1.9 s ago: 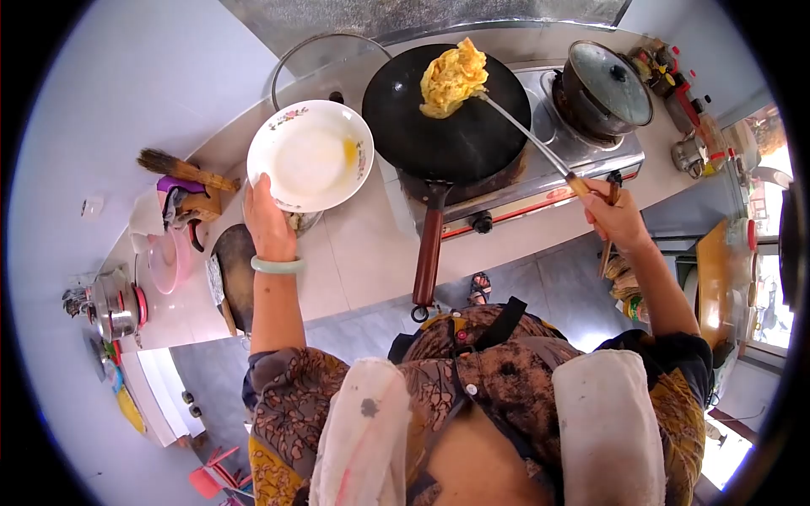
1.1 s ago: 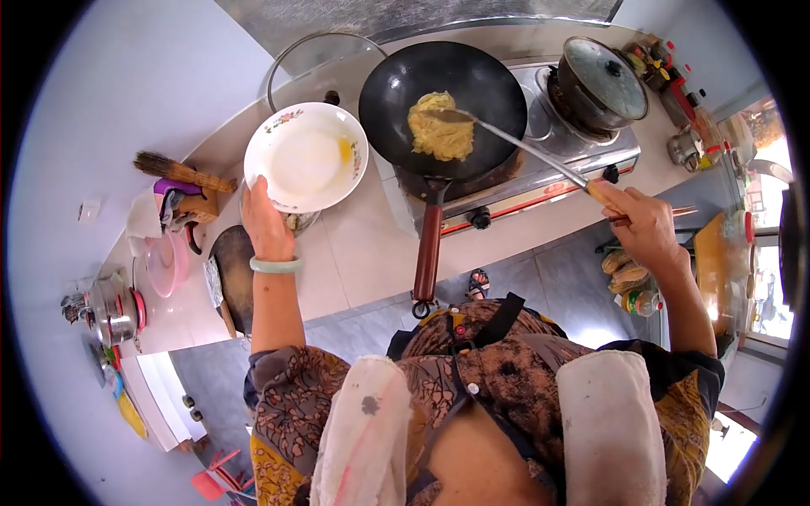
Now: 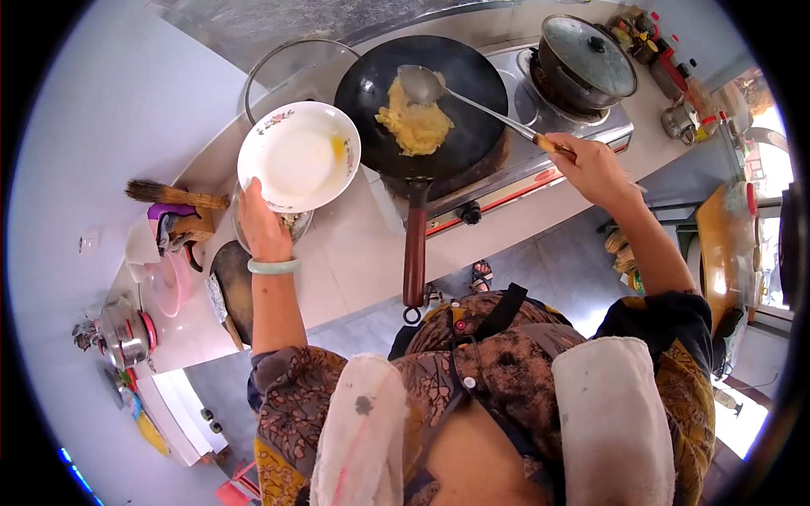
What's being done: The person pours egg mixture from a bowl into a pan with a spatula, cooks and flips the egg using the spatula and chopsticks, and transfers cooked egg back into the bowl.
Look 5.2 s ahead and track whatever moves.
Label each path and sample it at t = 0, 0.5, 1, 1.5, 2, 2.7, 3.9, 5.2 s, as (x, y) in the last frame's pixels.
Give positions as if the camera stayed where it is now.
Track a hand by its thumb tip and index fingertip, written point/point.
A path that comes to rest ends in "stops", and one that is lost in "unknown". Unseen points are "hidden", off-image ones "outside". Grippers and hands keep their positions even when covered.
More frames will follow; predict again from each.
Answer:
white floral bowl: (299, 156) (304, 152) (306, 149) (293, 165) (299, 162) (311, 152) (362, 110) (360, 99)
metal spatula with wooden handle: (491, 113) (501, 126) (501, 126) (501, 126) (501, 126) (523, 100) (504, 127) (494, 125)
pair of wooden chopsticks: (600, 172) (650, 178) (518, 227) (515, 234) (522, 243) hidden (630, 215) (645, 203)
yellow cooked egg: (414, 119) (417, 124) (417, 124) (417, 124) (417, 124) (417, 124) (398, 85) (366, 98)
left hand: (254, 181)/(261, 168) (256, 175)/(268, 162) (256, 172)/(267, 158) (247, 188)/(259, 175) (250, 187)/(261, 175) (265, 171)/(271, 158) (324, 99)/(320, 102) (307, 105)/(318, 98)
right hand: (557, 157)/(552, 140) (599, 163)/(602, 145) (472, 228)/(477, 213) (473, 219)/(485, 218) (475, 241)/(488, 233) (611, 137)/(595, 114) (595, 204)/(579, 171) (608, 178)/(585, 164)

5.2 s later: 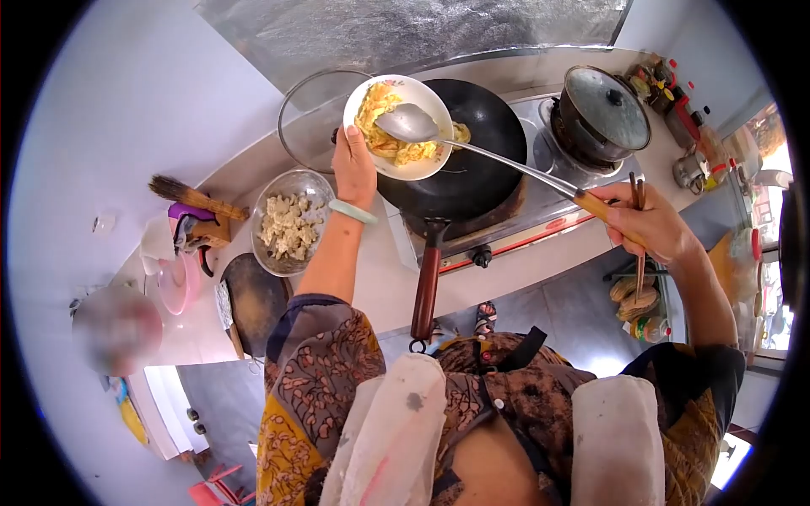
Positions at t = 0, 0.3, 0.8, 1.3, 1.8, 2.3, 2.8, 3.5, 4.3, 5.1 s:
white floral bowl: (397, 128) (388, 127) (409, 140) (412, 130) (378, 122) (343, 128) (365, 132) (412, 130) (392, 137) (384, 135)
metal spatula with wooden handle: (513, 163) (505, 172) (524, 182) (545, 185) (554, 150) (481, 170) (529, 163) (528, 117) (513, 161) (502, 156)
pair of wooden chopsticks: (639, 231) (632, 231) (621, 220) (654, 232) (630, 182) (581, 221) (632, 238) (660, 177) (648, 251) (631, 208)
yellow cooked egg: (396, 129) (386, 132) (434, 157) (450, 161) (443, 157) (427, 158) (451, 112) (399, 110) (363, 122) (402, 132)
left hand: (351, 126)/(359, 122) (347, 120)/(350, 114) (388, 117)/(381, 107) (394, 111)/(384, 94) (348, 99)/(341, 96) (305, 114)/(302, 117) (331, 109)/(327, 121) (350, 119)/(372, 116) (333, 130)/(354, 129) (337, 132)/(344, 132)
right hand: (607, 210)/(589, 199) (594, 214)/(575, 200) (602, 225)/(590, 202) (619, 233)/(605, 209) (621, 185)/(611, 173) (547, 206)/(536, 194) (604, 242)/(595, 214) (643, 178)/(618, 143) (621, 246)/(607, 207) (598, 211)/(584, 191)

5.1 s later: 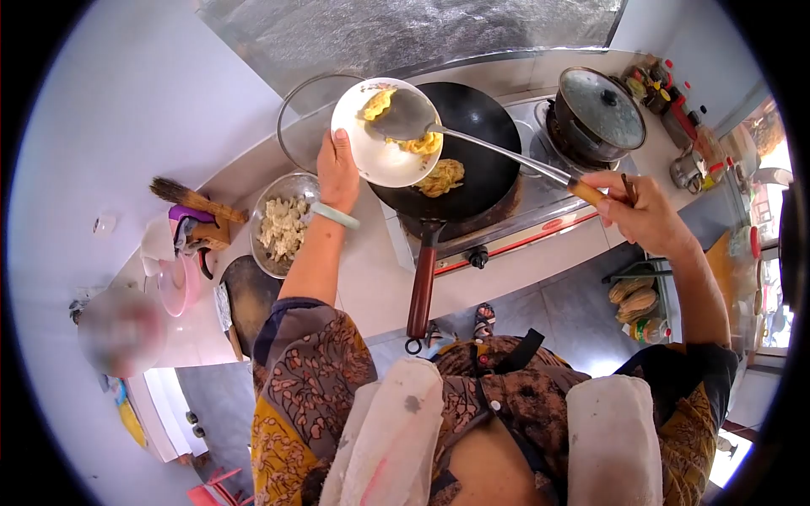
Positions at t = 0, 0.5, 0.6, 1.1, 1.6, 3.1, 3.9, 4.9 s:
white floral bowl: (387, 132) (388, 114) (390, 111) (395, 111) (392, 110) (398, 115) (392, 107) (381, 118)
metal spatula with wooden handle: (504, 152) (507, 164) (510, 165) (515, 155) (508, 169) (504, 136) (532, 158) (521, 180)
pair of wooden chopsticks: (632, 200) (626, 244) (626, 244) (617, 246) (635, 228) (635, 186) (631, 190) (630, 255)
yellow cooked egg: (405, 129) (414, 138) (416, 140) (423, 134) (427, 135) (425, 141) (435, 169) (435, 169)
left hand: (341, 129)/(347, 129) (349, 114)/(350, 110) (350, 111)/(352, 106) (354, 111)/(357, 107) (349, 112)/(353, 107) (356, 115)/(360, 108) (362, 112)/(352, 97) (344, 111)/(344, 111)
right hand: (600, 203)/(585, 184) (596, 207)/(579, 201) (599, 206)/(580, 203) (599, 197)/(577, 194) (597, 218)/(584, 202) (599, 181)/(581, 164) (616, 198)/(602, 178) (598, 259)/(583, 223)

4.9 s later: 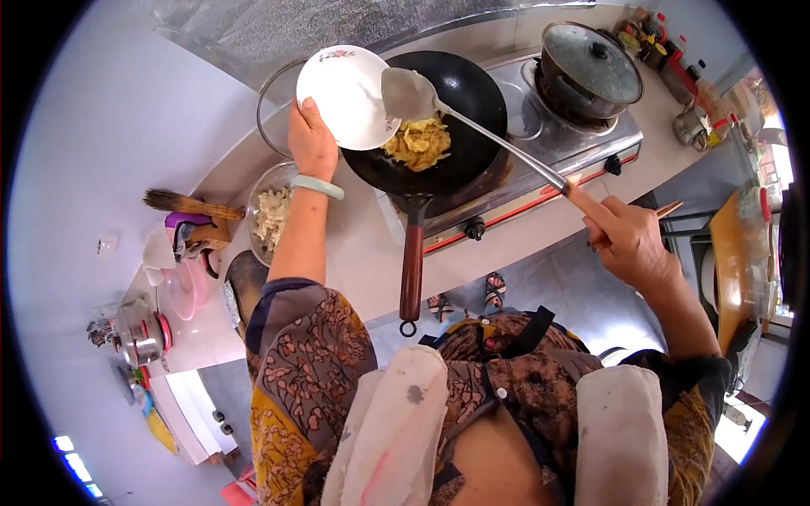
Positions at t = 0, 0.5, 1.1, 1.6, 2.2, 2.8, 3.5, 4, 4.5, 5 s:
white floral bowl: (349, 97) (341, 100) (331, 94) (327, 95) (320, 100) (281, 131) (303, 124) (292, 144) (347, 276) (351, 272)
metal spatula with wooden handle: (504, 144) (518, 147) (501, 162) (511, 150) (495, 166) (487, 160) (488, 189) (503, 165) (527, 123) (458, 156)
pair of wooden chopsticks: (635, 223) (610, 229) (586, 247) (609, 249) (599, 251) (599, 255) (604, 280) (628, 265) (618, 75) (573, 217)
yellow cooked egg: (418, 142) (418, 142) (418, 142) (418, 142) (418, 142) (418, 142) (418, 142) (418, 142) (418, 142) (393, 124)
left hand: (308, 97)/(311, 96) (280, 103)/(301, 102) (278, 102)/(301, 106) (276, 111)/(300, 110) (268, 123)/(292, 116) (249, 169)/(269, 159) (257, 152)/(276, 140) (242, 172)/(259, 154) (321, 299)/(326, 288) (332, 294)/(337, 289)
right hand: (599, 228)/(578, 187) (586, 226)/(581, 196) (564, 244)/(560, 215) (577, 247)/(575, 218) (566, 247)/(562, 218) (571, 253)/(564, 224) (582, 283)/(575, 247) (602, 266)/(597, 232) (602, 100)/(600, 94) (534, 184)/(527, 184)

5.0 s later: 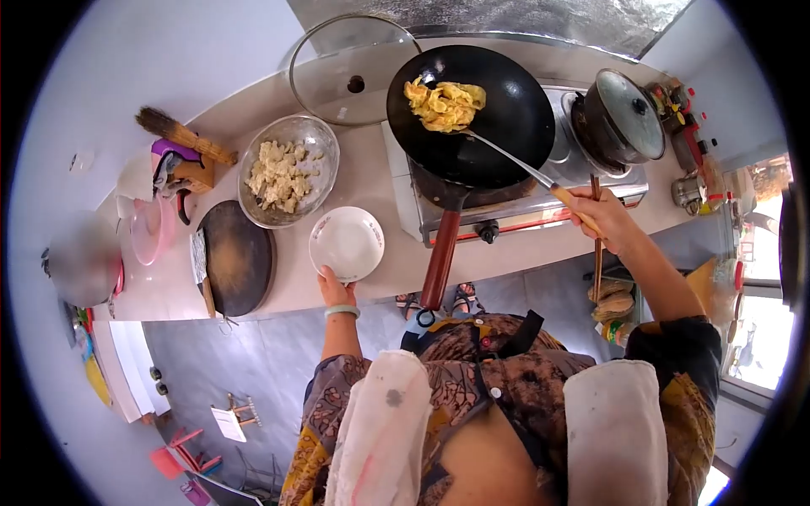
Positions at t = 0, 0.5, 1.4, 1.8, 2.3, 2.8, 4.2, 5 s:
metal spatula with wooden handle: (506, 154) (554, 142) (527, 152) (535, 161) (534, 154) (526, 119) (537, 120) (521, 120)
pair of wooden chopsticks: (597, 238) (628, 222) (617, 177) (617, 191) (621, 188) (650, 102) (669, 137) (658, 130)
yellow cooked egg: (444, 105) (478, 93) (459, 127) (469, 127) (472, 122) (465, 124) (463, 121) (455, 144)
left hand: (322, 264)/(325, 260) (317, 267)/(327, 264) (370, 284)/(377, 274) (385, 257)/(405, 248) (407, 245)/(424, 238) (428, 239)/(449, 239) (429, 239)/(458, 245) (429, 237)/(457, 244)
right hand: (572, 200)/(562, 199) (610, 218)/(609, 188) (605, 186)/(594, 171) (602, 197)/(595, 184) (610, 193)/(601, 177) (607, 137)/(595, 128) (623, 165)/(593, 139) (613, 154)/(579, 130)

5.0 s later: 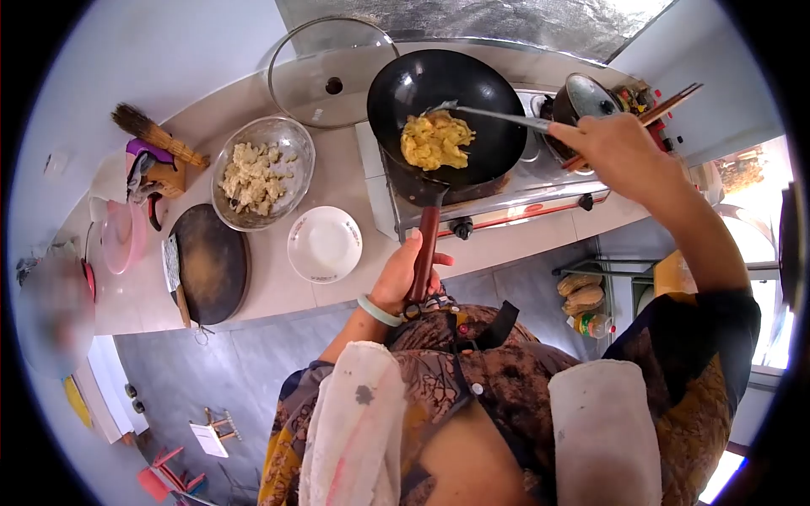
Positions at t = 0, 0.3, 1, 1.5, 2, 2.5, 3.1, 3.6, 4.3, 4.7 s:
metal spatula with wooden handle: (504, 116) (491, 130) (510, 118) (511, 133) (510, 158) (556, 124) (503, 132) (516, 147) (484, 147) (519, 144)
pair of wooden chopsticks: (633, 126) (610, 145) (643, 127) (647, 135) (639, 163) (635, 136) (595, 199) (616, 213) (573, 216) (593, 234)
yellow cooked egg: (435, 139) (432, 133) (435, 136) (431, 133) (428, 127) (429, 118) (422, 111) (432, 135) (415, 110) (443, 106)
left hand: (413, 230)/(439, 237) (413, 230)/(439, 237) (410, 231)/(437, 238) (402, 233)/(431, 233) (404, 236)/(432, 235) (378, 245)/(404, 242) (351, 265)/(373, 264) (361, 262)/(380, 262) (350, 286)/(365, 283) (354, 277)/(367, 275)
right hand: (590, 148)/(559, 126) (577, 166)/(544, 145) (606, 148)/(571, 125) (607, 161)/(572, 141) (601, 183)/(576, 171) (624, 147)/(610, 135) (566, 173)/(555, 158) (608, 205)/(587, 178) (551, 181)/(536, 173) (579, 204)/(567, 187)

